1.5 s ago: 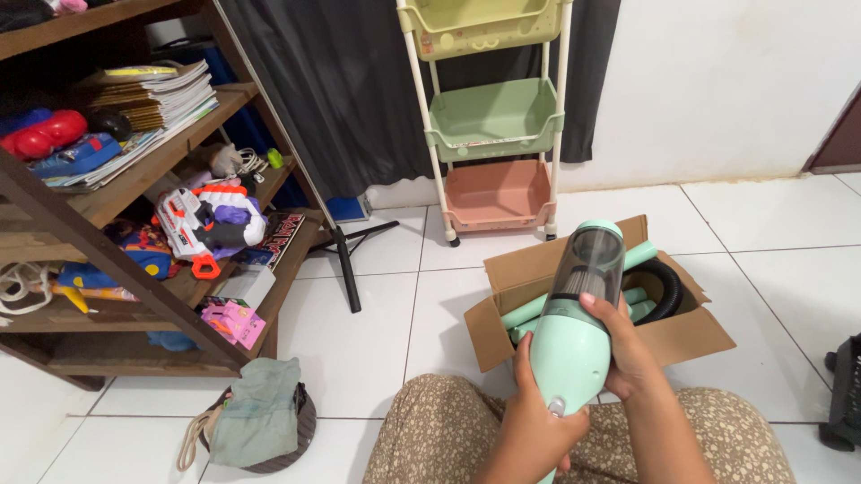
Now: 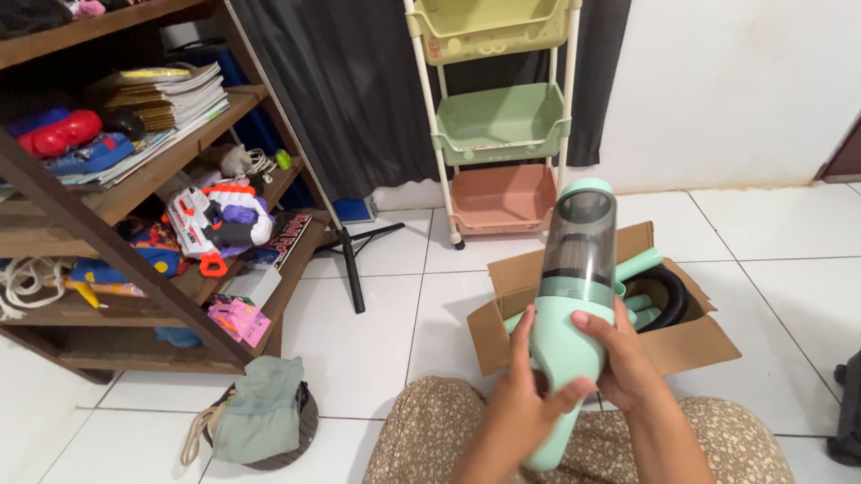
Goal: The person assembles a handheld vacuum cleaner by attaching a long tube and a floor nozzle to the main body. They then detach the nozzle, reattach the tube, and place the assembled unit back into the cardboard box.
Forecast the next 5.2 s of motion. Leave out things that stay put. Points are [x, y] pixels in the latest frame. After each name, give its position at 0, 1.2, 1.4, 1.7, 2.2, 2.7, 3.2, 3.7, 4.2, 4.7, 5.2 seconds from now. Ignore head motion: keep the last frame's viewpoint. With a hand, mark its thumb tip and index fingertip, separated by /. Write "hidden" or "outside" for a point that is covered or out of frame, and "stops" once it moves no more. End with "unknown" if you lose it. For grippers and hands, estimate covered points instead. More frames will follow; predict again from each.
mint green vacuum body: [566, 352] [458, 382] [461, 384] [466, 381] [462, 384] [458, 387] [458, 386] [460, 384] [459, 384] [457, 385] [444, 385]
translucent grey dust cup: [581, 238] [418, 299] [421, 300] [430, 295] [430, 301] [422, 301] [422, 302] [423, 302] [422, 301] [418, 304] [386, 296]
black-rimmed white pleated filter: [577, 263] [428, 315] [431, 315] [439, 312] [436, 315] [428, 316] [428, 316] [429, 315] [428, 315] [426, 319] [401, 315]
left hand: [579, 372]/[525, 312] [433, 298]/[393, 287] [437, 301]/[407, 281] [440, 302]/[408, 276] [442, 312]/[403, 283] [435, 315]/[395, 284] [433, 318]/[395, 284] [430, 320]/[397, 286] [430, 317]/[398, 284] [427, 313]/[391, 293] [393, 302]/[357, 286]
right hand: [578, 317]/[582, 286] [429, 393]/[477, 337] [432, 395]/[477, 335] [440, 389]/[475, 336] [435, 399]/[480, 338] [430, 402]/[476, 334] [430, 402]/[475, 335] [432, 401]/[476, 334] [432, 398]/[477, 331] [431, 401]/[474, 335] [420, 415]/[467, 332]

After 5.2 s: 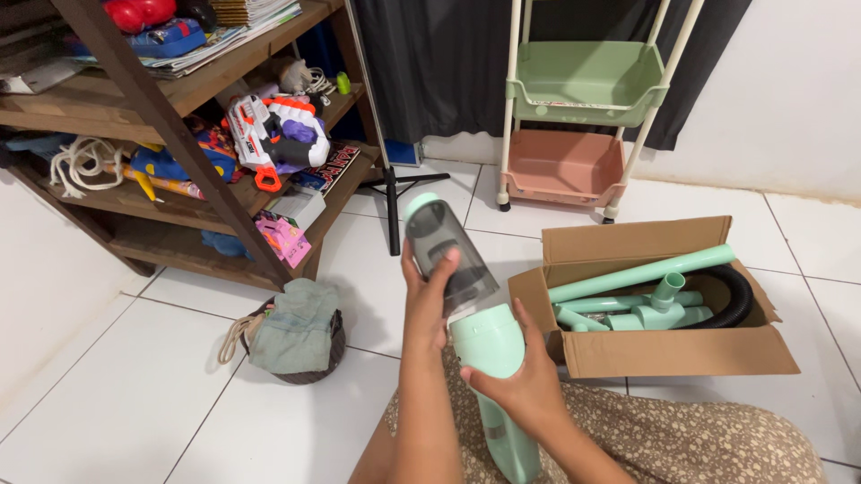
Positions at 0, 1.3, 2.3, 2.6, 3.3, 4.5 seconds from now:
mint green vacuum body: [492, 350] [497, 348] [498, 351] [499, 351] [504, 359] [539, 322]
translucent grey dust cup: [445, 250] [464, 263] [463, 264] [466, 263] [477, 270] [566, 214]
black-rimmed white pleated filter: [457, 272] [471, 279] [472, 280] [472, 279] [482, 286] [557, 238]
left hand: [456, 257]/[415, 235] [468, 268]/[434, 250] [475, 280]/[434, 252] [478, 282]/[433, 252] [486, 290]/[447, 256] [514, 299]/[547, 280]
right hand: [465, 373]/[522, 302] [469, 369]/[530, 309] [471, 368]/[531, 305] [471, 369]/[530, 304] [477, 369]/[535, 304] [587, 271]/[615, 238]

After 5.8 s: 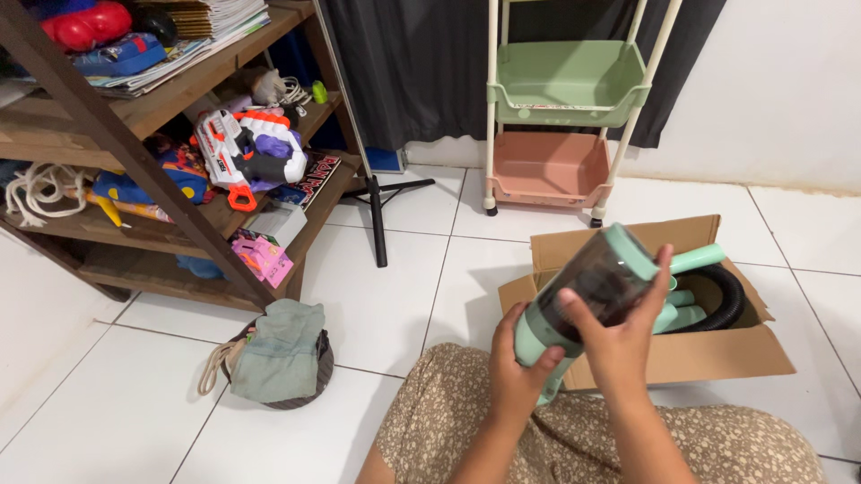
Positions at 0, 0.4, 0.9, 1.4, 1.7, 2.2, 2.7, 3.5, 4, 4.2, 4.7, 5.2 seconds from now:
mint green vacuum body: [541, 344] [550, 351] [556, 356] [552, 362] [533, 366] [530, 360] [532, 353] [515, 347] [522, 346] [532, 346] [577, 301] [570, 304]
translucent grey dust cup: [600, 280] [622, 280] [623, 279] [623, 276] [607, 280] [602, 278] [609, 279] [592, 262] [589, 284] [595, 287] [705, 286] [708, 292]
black-rimmed white pleated filter: [577, 301] [595, 299] [598, 299] [596, 296] [588, 293] [586, 292] [590, 293] [575, 276] [571, 296] [577, 298] [676, 291] [686, 298]
left hand: [564, 350]/[526, 302] [569, 393]/[535, 293] [574, 380]/[536, 298] [573, 378]/[533, 296] [561, 392]/[518, 297] [560, 378]/[511, 304] [556, 374]/[514, 300] [550, 363]/[504, 292] [553, 369]/[518, 290] [558, 370]/[524, 291] [578, 337]/[553, 271] [601, 315]/[604, 288]
right hand: [567, 299]/[669, 249] [605, 292]/[657, 262] [596, 284]/[650, 267] [595, 287]/[626, 267] [582, 297]/[592, 280] [569, 297]/[577, 286] [569, 293]/[592, 279] [558, 294]/[563, 280] [552, 302]/[558, 292] [559, 302]/[563, 293] [674, 284]/[660, 280] [679, 290]/[659, 293]

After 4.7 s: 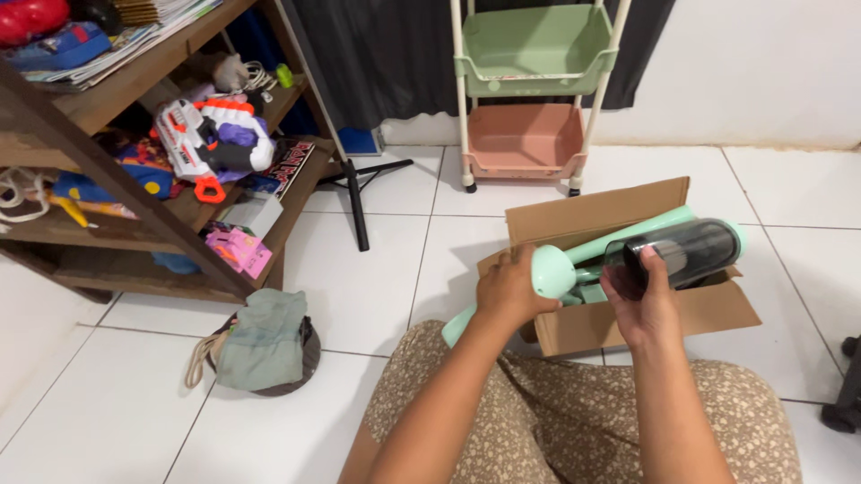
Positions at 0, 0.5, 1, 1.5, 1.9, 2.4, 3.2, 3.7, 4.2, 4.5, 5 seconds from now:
mint green vacuum body: [543, 277] [546, 280] [539, 276] [574, 286] [574, 286] [574, 286] [574, 286] [574, 286] [574, 286] [574, 286] hidden
translucent grey dust cup: [677, 255] [680, 261] [673, 261] [624, 262] [611, 256] [607, 258] [589, 276] [606, 267] [636, 273] [650, 272] [642, 263]
black-rimmed white pleated filter: [650, 262] [660, 268] [651, 270] [597, 277] [585, 273] [583, 278] [580, 290] [598, 286] [578, 273] [575, 264] [602, 280]
left hand: [556, 312]/[531, 249] [581, 290]/[583, 263] [579, 286]/[576, 267] [587, 291]/[583, 282] [596, 295]/[591, 289] [585, 294]/[586, 288] [579, 296]/[582, 296] [599, 302]/[599, 299] [578, 287]/[574, 281] [574, 281]/[570, 274] [598, 294]/[597, 288]
right hand: [647, 255]/[634, 252] [653, 261]/[635, 265] [658, 257]/[632, 261] [619, 265]/[585, 267] [610, 266]/[570, 272] [613, 264]/[580, 276] [617, 272]/[566, 280] [641, 270]/[585, 275] [675, 265]/[613, 260] [698, 266]/[630, 258] [670, 264]/[609, 261]

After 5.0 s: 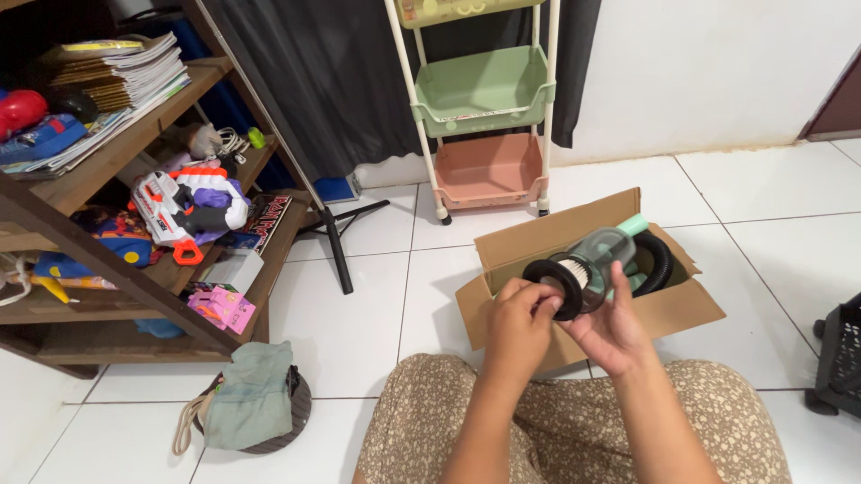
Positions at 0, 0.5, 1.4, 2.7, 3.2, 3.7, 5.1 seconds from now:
translucent grey dust cup: [596, 265] [568, 265] [554, 266] [569, 263] [568, 264] [563, 261] [553, 271]
black-rimmed white pleated filter: [557, 285] [551, 286] [537, 286] [549, 282] [548, 284] [546, 282] [540, 288]
left hand: [556, 299]/[554, 293] [551, 300]/[550, 294] [540, 297]/[542, 294] [558, 305]/[537, 269] [556, 305]/[536, 269] [552, 304]/[532, 274] [557, 297]/[540, 274]
right hand: [620, 262]/[567, 267] [595, 269]/[543, 279] [575, 274]/[530, 284] [587, 267]/[542, 273] [583, 269]/[539, 274] [578, 270]/[534, 276] [576, 272]/[528, 284]

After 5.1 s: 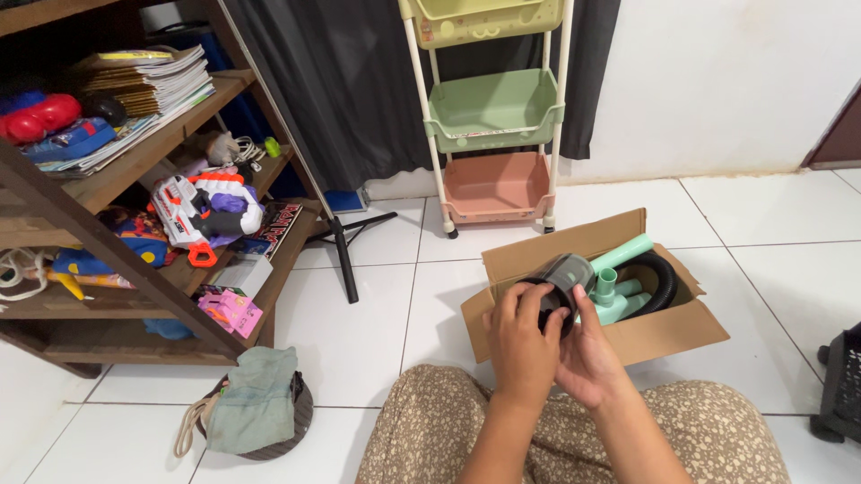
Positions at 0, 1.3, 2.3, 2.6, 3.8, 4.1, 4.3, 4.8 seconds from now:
mint green vacuum body: hidden [558, 317] [546, 272] [537, 278] [503, 310] [528, 319] [528, 321] [537, 332]
translucent grey dust cup: [561, 286] [640, 285] [645, 273] [634, 269] [597, 251] [571, 237] [563, 238] [563, 252]
black-rimmed white pleated filter: [548, 302] [614, 294] [621, 283] [609, 283] [579, 270] [558, 263] [552, 261] [555, 273]
left hand: [564, 312]/[548, 289] [569, 326]/[542, 299] [546, 309]/[514, 315] [543, 322]/[511, 320] [531, 324]/[480, 286] [554, 339]/[500, 293] [557, 342]/[504, 294] [566, 356]/[511, 305]
right hand: [583, 289]/[536, 299] [625, 290]/[604, 296] [643, 286]/[607, 281] [635, 290]/[594, 276] [595, 267]/[568, 266] [570, 258]/[555, 259] [559, 263]/[547, 261] [561, 280]/[550, 278]

